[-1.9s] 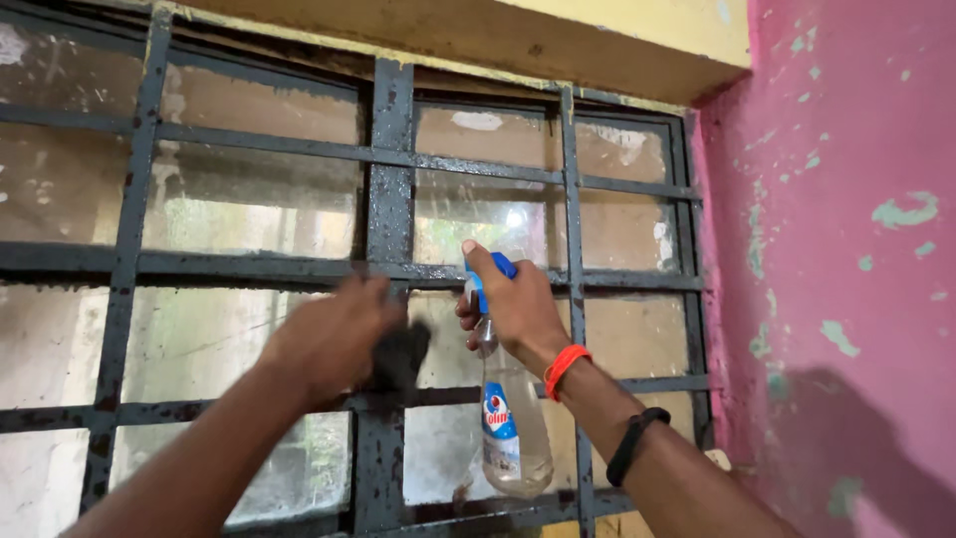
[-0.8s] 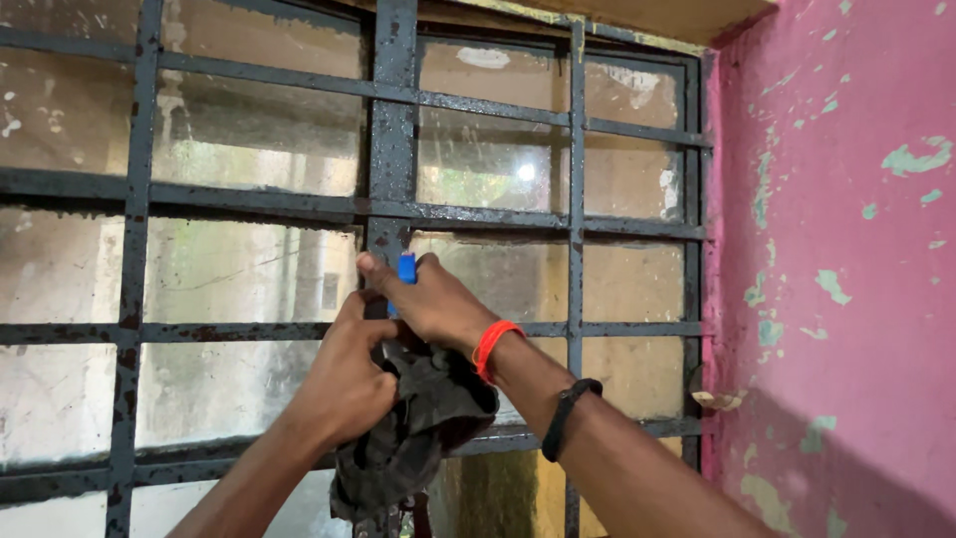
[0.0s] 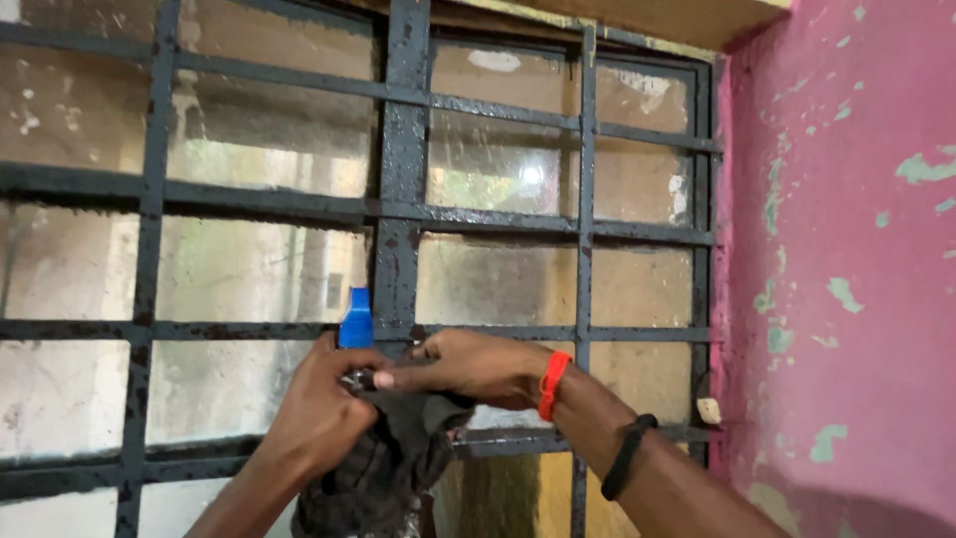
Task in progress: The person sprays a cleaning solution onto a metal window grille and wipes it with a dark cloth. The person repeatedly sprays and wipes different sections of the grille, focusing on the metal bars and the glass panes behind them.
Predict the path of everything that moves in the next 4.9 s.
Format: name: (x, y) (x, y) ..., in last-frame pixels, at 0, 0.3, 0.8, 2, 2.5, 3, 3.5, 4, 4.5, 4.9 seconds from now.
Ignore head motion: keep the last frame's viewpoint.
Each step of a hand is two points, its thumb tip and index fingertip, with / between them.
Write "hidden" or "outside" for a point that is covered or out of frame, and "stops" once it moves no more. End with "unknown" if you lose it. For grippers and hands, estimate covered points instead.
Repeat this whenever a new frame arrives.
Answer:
clear spray bottle with blue nozzle: (353, 386) (319, 393) (275, 269) (269, 215) (272, 225) (250, 287) stops
dark cloth: (385, 456) (400, 424) (443, 182) (401, 200) (399, 201) (403, 198) (417, 179) (375, 172) (375, 164) (379, 268)
left hand: (359, 399)/(382, 370) (331, 324)/(348, 336) (311, 174)/(277, 109) (304, 139)/(289, 151) (307, 137)/(314, 159) (292, 214)/(292, 234) (293, 204)/(292, 215) (293, 216)/(303, 226) (289, 209)/(299, 213) (293, 217)/(290, 227)
right hand: (385, 383)/(403, 400) (417, 371)/(412, 365) (442, 179)/(476, 133) (404, 210)/(417, 161) (405, 216)/(415, 164) (406, 216)/(418, 161) (421, 174)/(427, 144) (393, 186)/(371, 140) (393, 192)/(377, 140) (401, 287)/(387, 241)

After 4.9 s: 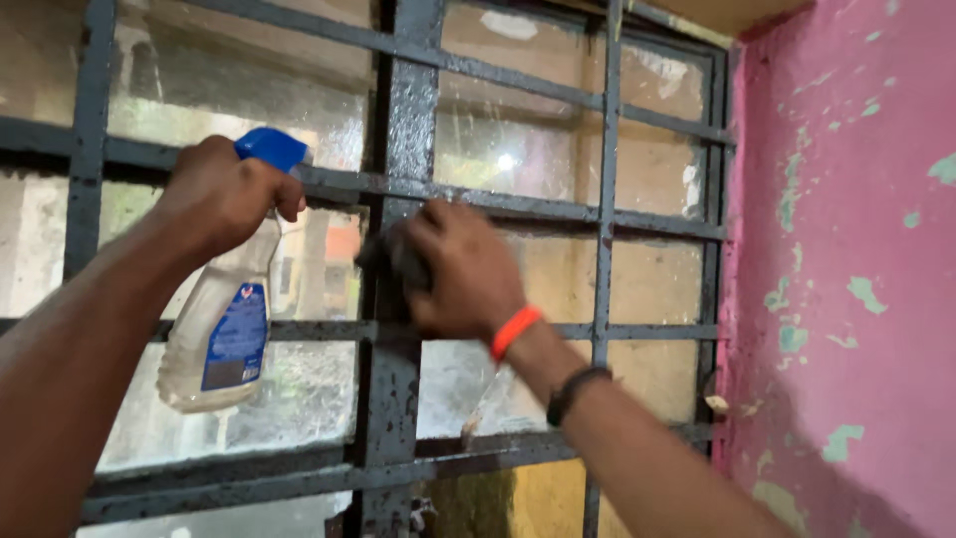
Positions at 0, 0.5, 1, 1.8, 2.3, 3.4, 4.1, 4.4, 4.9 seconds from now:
clear spray bottle with blue nozzle: (232, 284) (240, 283) (226, 287) (240, 467) (242, 462) (248, 466) outside outside outside
dark cloth: (394, 262) (379, 312) (361, 327) (372, 366) (376, 398) (443, 316) (467, 333) (464, 331) (413, 472)
left hand: (289, 199)/(285, 211) (294, 203)/(292, 213) (280, 200)/(272, 221) (304, 371)/(303, 381) (302, 372)/(295, 372) (309, 369)/(306, 372) (286, 491)/(288, 512) outside outside
right hand: (418, 284)/(405, 231) (401, 328)/(392, 281) (373, 352)/(373, 311) (389, 384)/(383, 338) (393, 422)/(384, 373) (469, 327)/(462, 278) (472, 332)/(484, 299) (471, 331)/(483, 295) (434, 504)/(427, 433)

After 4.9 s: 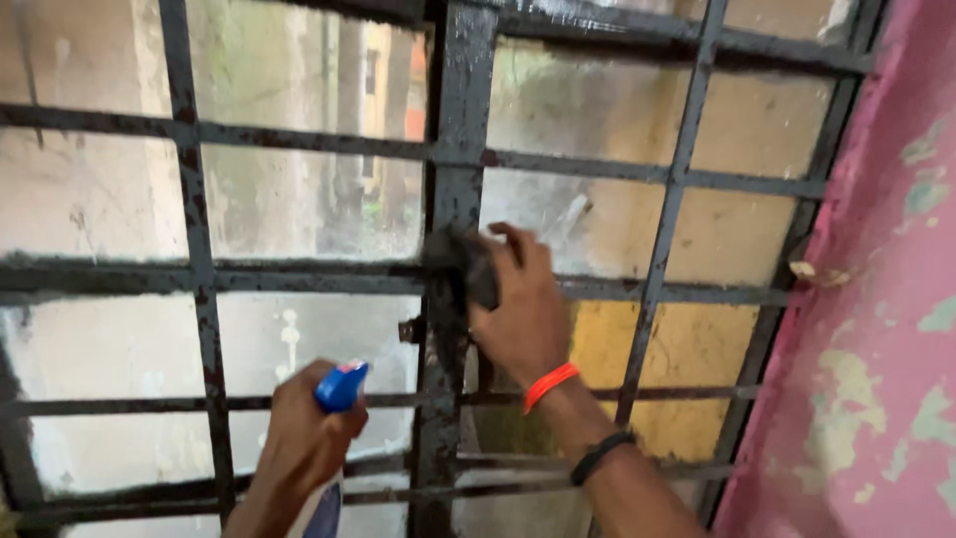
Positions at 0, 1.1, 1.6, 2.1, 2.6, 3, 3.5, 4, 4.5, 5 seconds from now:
clear spray bottle with blue nozzle: (324, 478) (334, 492) (341, 499) (338, 490) (329, 497) (322, 497) (317, 516) (313, 512) (322, 484) (195, 405)
dark cloth: (463, 269) (470, 458) (479, 504) (462, 409) (461, 388) (463, 416) (455, 460) (438, 481) (438, 491) (320, 282)
left hand: (350, 407)/(356, 405) (369, 416)/(358, 421) (376, 435)/(365, 428) (376, 436)/(370, 426) (367, 435)/(365, 433) (366, 433)/(358, 425) (359, 433)/(354, 422) (358, 438)/(357, 421) (350, 445)/(343, 455) (238, 364)/(241, 356)
right hand: (480, 297)/(477, 238) (467, 466)/(471, 431) (474, 535)/(474, 481) (464, 448)/(457, 405) (465, 414)/(467, 374) (456, 434)/(458, 393) (444, 477)/(445, 427) (430, 492)/(441, 452) (443, 498)/(452, 464) (340, 310)/(335, 245)

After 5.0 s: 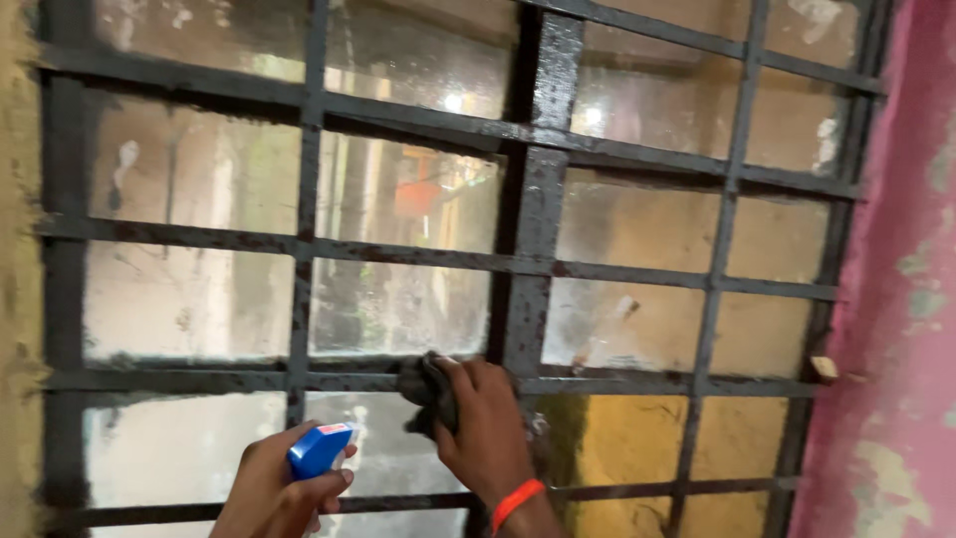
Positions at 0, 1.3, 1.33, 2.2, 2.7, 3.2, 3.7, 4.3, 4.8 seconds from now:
clear spray bottle with blue nozzle: (306, 511) (288, 465) (284, 465) (194, 479) (196, 488) (210, 490) (202, 492) (204, 499) (212, 448)
dark cloth: (429, 392) (430, 400) (433, 400) (423, 315) (449, 310) (450, 300) (407, 296) (349, 314) (403, 237)
left hand: (347, 469)/(343, 461) (314, 356)/(316, 382) (308, 358)/(308, 384) (244, 405)/(264, 384) (257, 403)/(252, 408) (254, 402)/(264, 403) (252, 400)/(270, 391) (248, 397)/(269, 401) (255, 405)/(242, 428)
right hand: (444, 417)/(444, 360) (436, 426)/(448, 369) (437, 427)/(449, 370) (401, 324)/(432, 286) (439, 318)/(449, 281) (436, 324)/(440, 272) (393, 338)/(379, 291) (364, 342)/(341, 304) (380, 254)/(395, 208)

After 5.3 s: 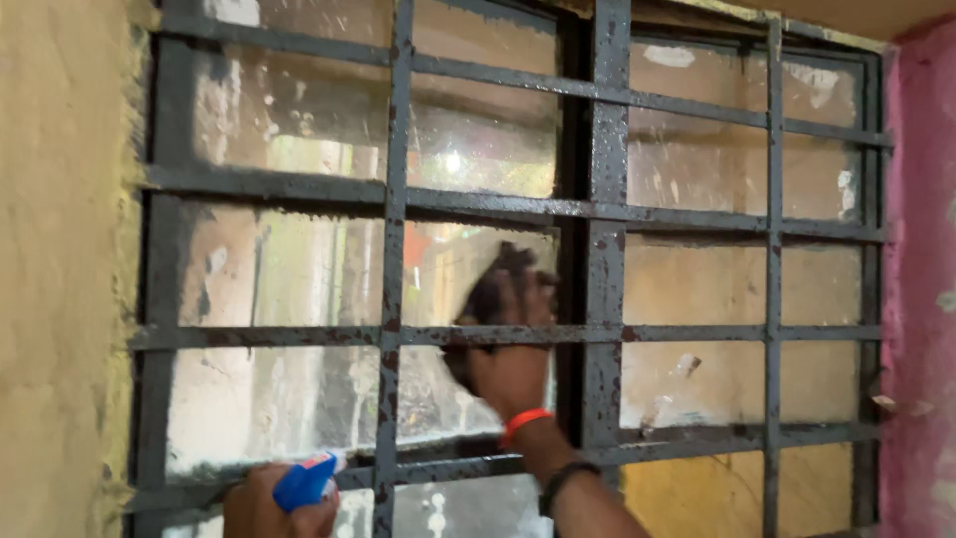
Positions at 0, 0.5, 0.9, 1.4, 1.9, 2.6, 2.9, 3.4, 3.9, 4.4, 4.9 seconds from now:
clear spray bottle with blue nozzle: (300, 511) (285, 536) outside outside outside (351, 475) (380, 426) (469, 450) (548, 313) (498, 264) (324, 230)
dark cloth: (496, 306) (460, 352) (422, 367) (434, 388) (505, 422) (704, 427) (709, 417) (720, 326) (639, 310) stops
left hand: (328, 497)/(322, 482) (323, 488)/(310, 505) (322, 498)/(314, 519) (325, 502)/(318, 514) (329, 498)/(315, 515) (421, 414)/(400, 425) (462, 404)/(429, 417) (518, 395)/(476, 402) (568, 228)/(548, 247) (523, 160)/(516, 189) (354, 102)/(332, 123)
right hand: (461, 323)/(503, 269) (451, 388)/(450, 323) (430, 403)/(412, 353) (443, 411)/(424, 361) (534, 454)/(501, 424) (725, 459)/(719, 417) (721, 452)/(720, 410) (739, 359)/(731, 314) (653, 323)/(646, 295) (659, 319)/(658, 292) (650, 320)/(649, 291)

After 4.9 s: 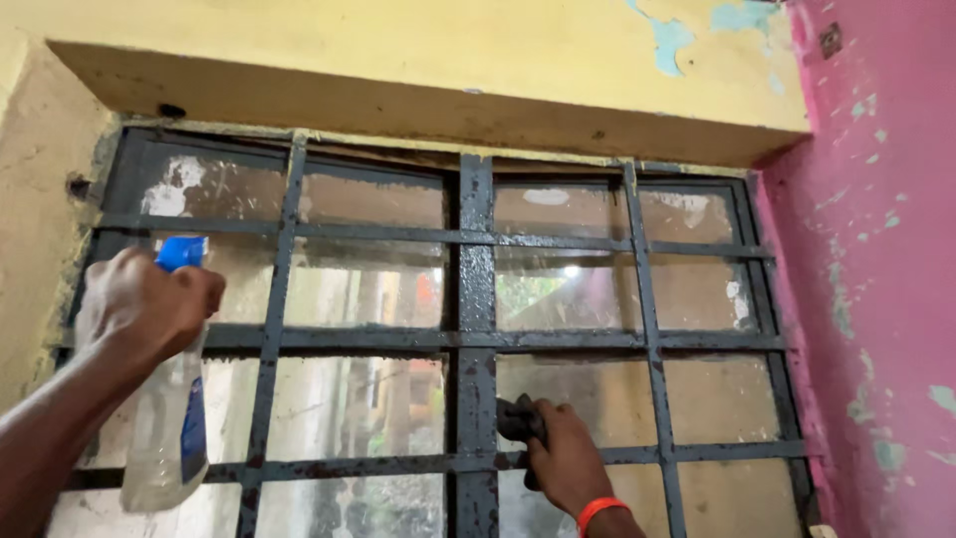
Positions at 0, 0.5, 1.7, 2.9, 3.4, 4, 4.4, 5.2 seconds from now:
clear spray bottle with blue nozzle: (169, 389) (54, 388) (107, 423) (113, 420) (120, 415) (96, 429) (115, 427) (93, 432)
dark cloth: (521, 427) (539, 437) (335, 293) (175, 259) (202, 262) (202, 256) (161, 302) (209, 336)
left hand: (201, 279)/(188, 296) (102, 277)/(101, 305) (156, 353)/(149, 372) (149, 363)/(154, 373) (154, 372)/(156, 372) (144, 363)/(152, 373) (149, 376)/(157, 383) (153, 360)/(138, 367)
right hand: (534, 442)/(534, 409) (554, 441)/(549, 407) (361, 313)/(331, 296) (200, 285)/(156, 245) (207, 294)/(190, 241) (200, 290)/(189, 243) (159, 297)/(165, 284) (234, 380)/(202, 340)

